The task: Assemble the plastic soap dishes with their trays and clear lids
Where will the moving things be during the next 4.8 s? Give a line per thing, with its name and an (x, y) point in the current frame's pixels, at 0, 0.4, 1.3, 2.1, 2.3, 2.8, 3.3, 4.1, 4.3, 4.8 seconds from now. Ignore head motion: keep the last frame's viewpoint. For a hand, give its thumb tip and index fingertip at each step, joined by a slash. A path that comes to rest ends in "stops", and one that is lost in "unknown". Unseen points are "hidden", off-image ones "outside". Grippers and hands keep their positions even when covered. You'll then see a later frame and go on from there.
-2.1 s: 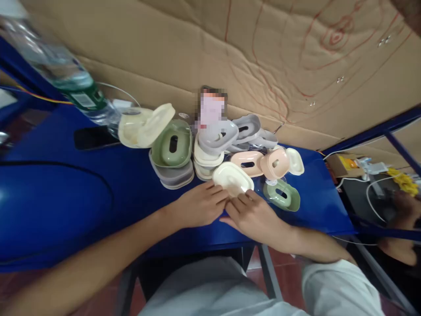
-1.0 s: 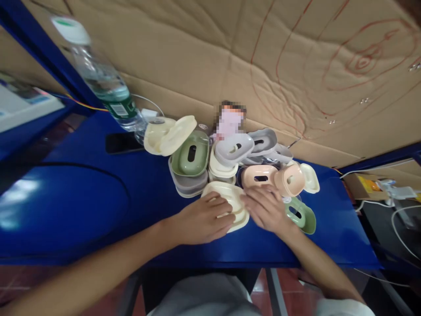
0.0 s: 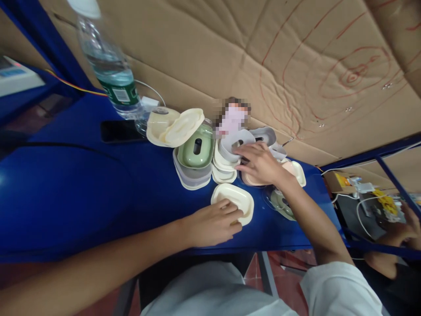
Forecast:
cream soap dish tray: (232, 206) (233, 205) (236, 203) (235, 202) (231, 203) (221, 211) (203, 228) (215, 229) (220, 230) (215, 219)
cream soap dish tray: (233, 202) (235, 201) (237, 199) (237, 198) (252, 195) (253, 202) (249, 200) (254, 201) stops
grey slotted soap dish: (237, 145) (256, 154) (266, 162) (266, 162) (266, 162) (266, 162) (266, 162) (266, 159) (267, 164) (271, 166)
left hand: (234, 234)/(234, 226) (234, 224)/(240, 225) (236, 219)/(242, 213) (231, 218)/(230, 222) (232, 222)/(238, 224) (216, 228)/(214, 221) (202, 250)/(212, 222) (213, 249)/(218, 229) (220, 249)/(224, 228) (209, 234)/(216, 216)
right hand: (235, 165)/(232, 152) (248, 173)/(246, 164) (271, 184)/(269, 173) (245, 202)/(241, 194) (260, 199)/(257, 196) (260, 204)/(259, 204) (256, 201)/(251, 199) (265, 177)/(260, 169) (270, 178)/(263, 172) (266, 184)/(257, 176)

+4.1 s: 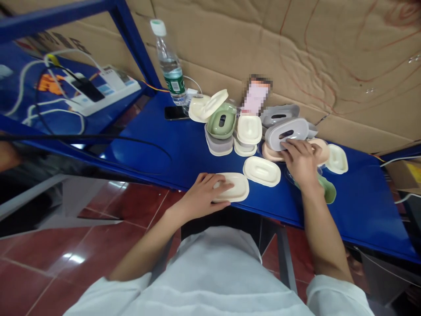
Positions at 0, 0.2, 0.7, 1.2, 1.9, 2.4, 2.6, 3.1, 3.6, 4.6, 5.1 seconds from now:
cream soap dish tray: (230, 187) (234, 189) (230, 179) (233, 177) (228, 171) (235, 167) (238, 165) hidden hidden hidden hidden
grey slotted soap dish: (287, 134) (287, 137) (289, 139) (292, 137) (250, 170) (233, 172) (228, 174) (234, 170) (233, 171) (246, 182) (250, 177)
clear lid with sticker: hidden hidden hidden hidden hidden hidden hidden hidden hidden (270, 147) (292, 139)
pink slotted soap dish: (272, 154) (272, 154) (272, 154) (272, 154) (272, 154) (272, 154) (272, 154) (272, 154) (272, 154) (272, 154) (289, 148)
left hand: (226, 201)/(233, 188) (233, 202)/(238, 188) (225, 190)/(232, 176) (228, 191)/(234, 177) (226, 187)/(222, 153) (222, 187)/(232, 167) (218, 189)/(230, 169) (219, 183)/(227, 173) (223, 185)/(229, 181) (243, 194)/(242, 195) (242, 201)/(245, 191)
right hand: (284, 151)/(280, 145) (288, 151)/(281, 146) (283, 157)/(274, 149) (277, 158)/(276, 143) (237, 194)/(232, 187) (241, 190)/(235, 181) (236, 190)/(228, 184) (244, 188)/(237, 181) (265, 172)/(262, 168) (264, 156)/(263, 155) (312, 144)/(300, 147)

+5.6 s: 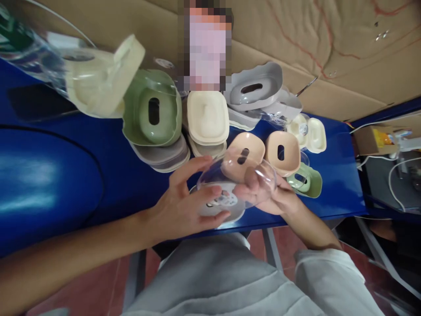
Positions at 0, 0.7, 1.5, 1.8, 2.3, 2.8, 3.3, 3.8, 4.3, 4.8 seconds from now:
grey slotted soap dish: (217, 208) (217, 208) (219, 203) (219, 204) (219, 202) (218, 199) (217, 197) (217, 193) (198, 194) (174, 203)
clear lid with sticker: (236, 187) (215, 217) (221, 212) (222, 215) (220, 206) (219, 201) (217, 199) (218, 195) (198, 195) (172, 204)
left hand: (223, 209)/(215, 190) (199, 220)/(223, 181) (209, 242)/(217, 251) (212, 245)/(223, 244) (210, 233)/(224, 231) (212, 233)/(223, 228) (210, 229)/(219, 221) (203, 223)/(214, 219) (198, 219)/(205, 218) (170, 227)/(186, 221)
right hand: (274, 188)/(256, 185) (239, 243)/(228, 205) (237, 239)/(231, 208) (243, 243)/(234, 227) (233, 217)/(226, 210) (234, 212)/(227, 207) (234, 209)/(225, 208) (235, 211)/(223, 209) (243, 200)/(239, 187) (245, 191)/(241, 186)

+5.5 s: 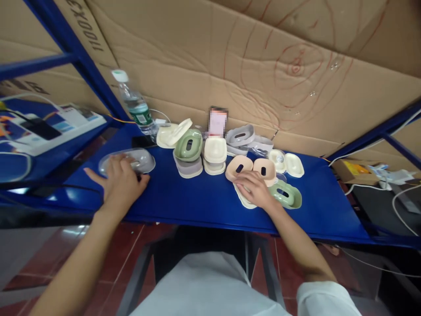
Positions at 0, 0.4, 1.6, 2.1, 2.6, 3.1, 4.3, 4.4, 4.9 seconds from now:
green slotted soap dish: (189, 145) (190, 144) (188, 154) (181, 137) (183, 136) (169, 225) (212, 198) (212, 199) (206, 198)
cream soap dish tray: (215, 149) (215, 149) (215, 149) (215, 149) (206, 170) (205, 195) hidden hidden hidden
left hand: (147, 171)/(138, 160) (193, 160)/(190, 147) (184, 181)/(196, 175) (182, 153)/(191, 152) (174, 153)/(184, 156) (147, 222)/(131, 222) (199, 208)/(201, 194) (199, 210)/(202, 197) (194, 210)/(197, 202)
right hand: (238, 184)/(234, 183) (237, 184)/(233, 182) (243, 189)/(233, 188) (229, 168)/(226, 163) (217, 193)/(213, 187) (221, 234)/(221, 221) (213, 215)/(221, 206) (213, 218)/(219, 207) (218, 213)/(214, 197)

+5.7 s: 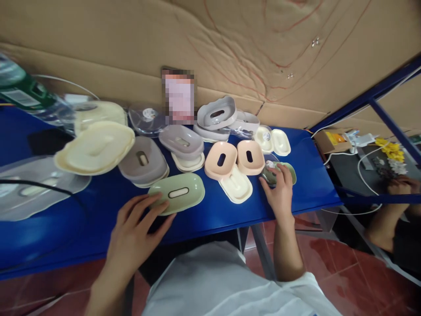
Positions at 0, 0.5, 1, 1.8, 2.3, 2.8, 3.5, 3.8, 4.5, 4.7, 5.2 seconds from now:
green slotted soap dish: (177, 193) (198, 201) (196, 203) (196, 195) (194, 196) (190, 201) (100, 224) (75, 222) (51, 219) stops
clear lid with sticker: (272, 172) (201, 203) (194, 202) (195, 195) (195, 197) (190, 202) (90, 227) (63, 224) (38, 220) stops
pale yellow soap dish tray: (95, 147) (95, 147) (95, 147) (95, 147) (95, 147) (95, 147) (95, 147) (95, 147) (95, 147) (111, 143) (134, 154)
left hand: (169, 211)/(169, 203) (181, 220)/(181, 204) (176, 221)/(175, 204) (178, 216)/(176, 202) (185, 217)/(181, 208) (185, 222)/(183, 198) (109, 244)/(65, 227) (99, 240)/(12, 237) (155, 220)/(166, 206) (114, 175)/(91, 145) (100, 185)/(96, 167)
right hand: (263, 177)/(270, 168) (216, 224)/(209, 208) (203, 223)/(195, 209) (203, 213)/(195, 196) (204, 216)/(194, 199) (203, 220)/(190, 205) (196, 219)/(188, 200) (196, 219)/(188, 201) (195, 219)/(189, 201) (195, 219)/(190, 201) (201, 217)/(201, 197)

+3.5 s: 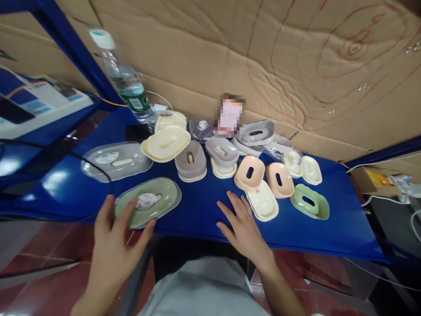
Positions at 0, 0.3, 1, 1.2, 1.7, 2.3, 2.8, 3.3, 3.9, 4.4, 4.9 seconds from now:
green slotted soap dish: (149, 202) (136, 194) (124, 187) stops
clear lid with sticker: (147, 201) (132, 193) (121, 185) stops
pale yellow soap dish tray: (166, 143) (166, 143) (166, 143) (173, 142) (190, 153) (219, 207) (225, 221) (232, 237) (231, 231) hidden hidden
grey slotted soap dish: (191, 159) (191, 159) (191, 159) (191, 159) (191, 159) (190, 157) (225, 192) (228, 217) (230, 210) (234, 211) (233, 212)
left hand: (153, 220)/(138, 195) (148, 214)/(110, 192) (189, 211)/(204, 201) (174, 165)/(168, 140) (175, 169)/(172, 156) (193, 175)/(193, 161) (241, 217)/(243, 208) (217, 231)/(224, 219) (220, 233)/(226, 217) (222, 228)/(231, 221) (219, 227)/(229, 221)
right hand: (220, 223)/(217, 202) (220, 223)/(216, 204) (219, 222)/(217, 204) (219, 222)/(218, 204) (225, 221)/(233, 201) (220, 227)/(218, 215) (233, 225)/(241, 208) (253, 225)/(240, 204) (239, 233)/(238, 216) (239, 229)/(241, 214) (238, 231)/(235, 218)

